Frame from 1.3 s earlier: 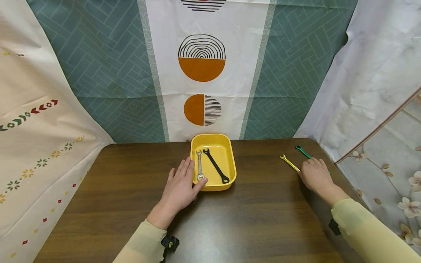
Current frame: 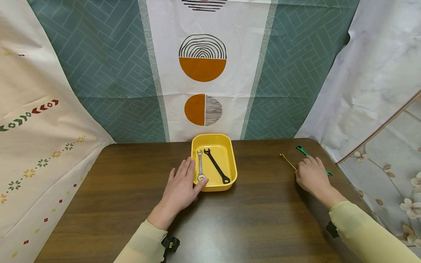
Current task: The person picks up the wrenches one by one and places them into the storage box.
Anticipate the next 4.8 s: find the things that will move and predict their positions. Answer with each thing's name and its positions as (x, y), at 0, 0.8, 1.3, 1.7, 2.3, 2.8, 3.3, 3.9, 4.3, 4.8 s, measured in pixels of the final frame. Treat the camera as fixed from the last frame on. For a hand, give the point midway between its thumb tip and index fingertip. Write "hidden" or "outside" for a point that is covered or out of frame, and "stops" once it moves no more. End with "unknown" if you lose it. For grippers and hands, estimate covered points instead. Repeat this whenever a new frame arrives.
small gold wrench: (292, 166) (288, 163) (284, 163) (280, 161) (273, 160) (265, 158) (259, 157) (253, 156) (250, 154) (246, 153)
right hand: (298, 172) (293, 170) (289, 169) (285, 168) (278, 167) (271, 165) (265, 166) (259, 165) (255, 164) (250, 163)

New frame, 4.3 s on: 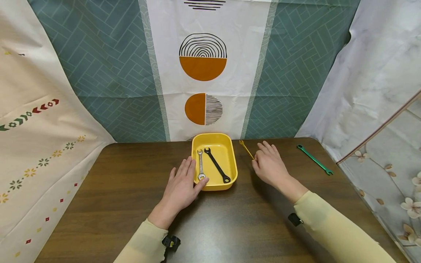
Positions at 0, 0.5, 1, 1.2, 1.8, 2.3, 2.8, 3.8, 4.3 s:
small gold wrench: (250, 153) (246, 153) (241, 151) (239, 150) (233, 149) (229, 149) (223, 149) (213, 151) (210, 154)
right hand: (255, 164) (250, 162) (246, 160) (244, 160) (239, 159) (234, 158) (228, 158) (219, 161) (215, 163)

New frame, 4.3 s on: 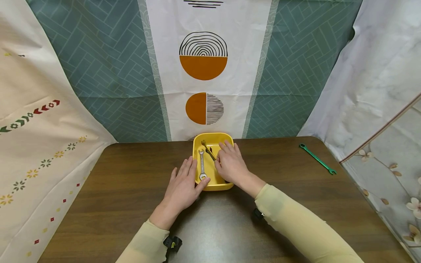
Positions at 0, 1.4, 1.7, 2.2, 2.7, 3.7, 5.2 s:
small gold wrench: (211, 153) (211, 158) (211, 159) (210, 161) (211, 162) (211, 167) (212, 169)

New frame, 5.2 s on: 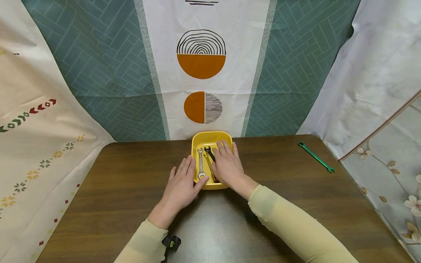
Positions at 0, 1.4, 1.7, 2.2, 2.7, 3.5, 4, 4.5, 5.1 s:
right hand: (211, 156) (214, 154) (216, 153) (219, 152) (225, 152) (236, 150) (242, 149) (248, 148) unknown

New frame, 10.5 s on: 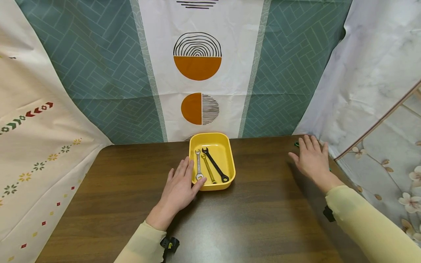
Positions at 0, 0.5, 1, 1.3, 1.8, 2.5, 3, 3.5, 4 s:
right hand: (294, 145) (302, 148) (309, 150) (311, 151) (312, 152) (312, 156) (310, 157) (309, 159) (309, 160)

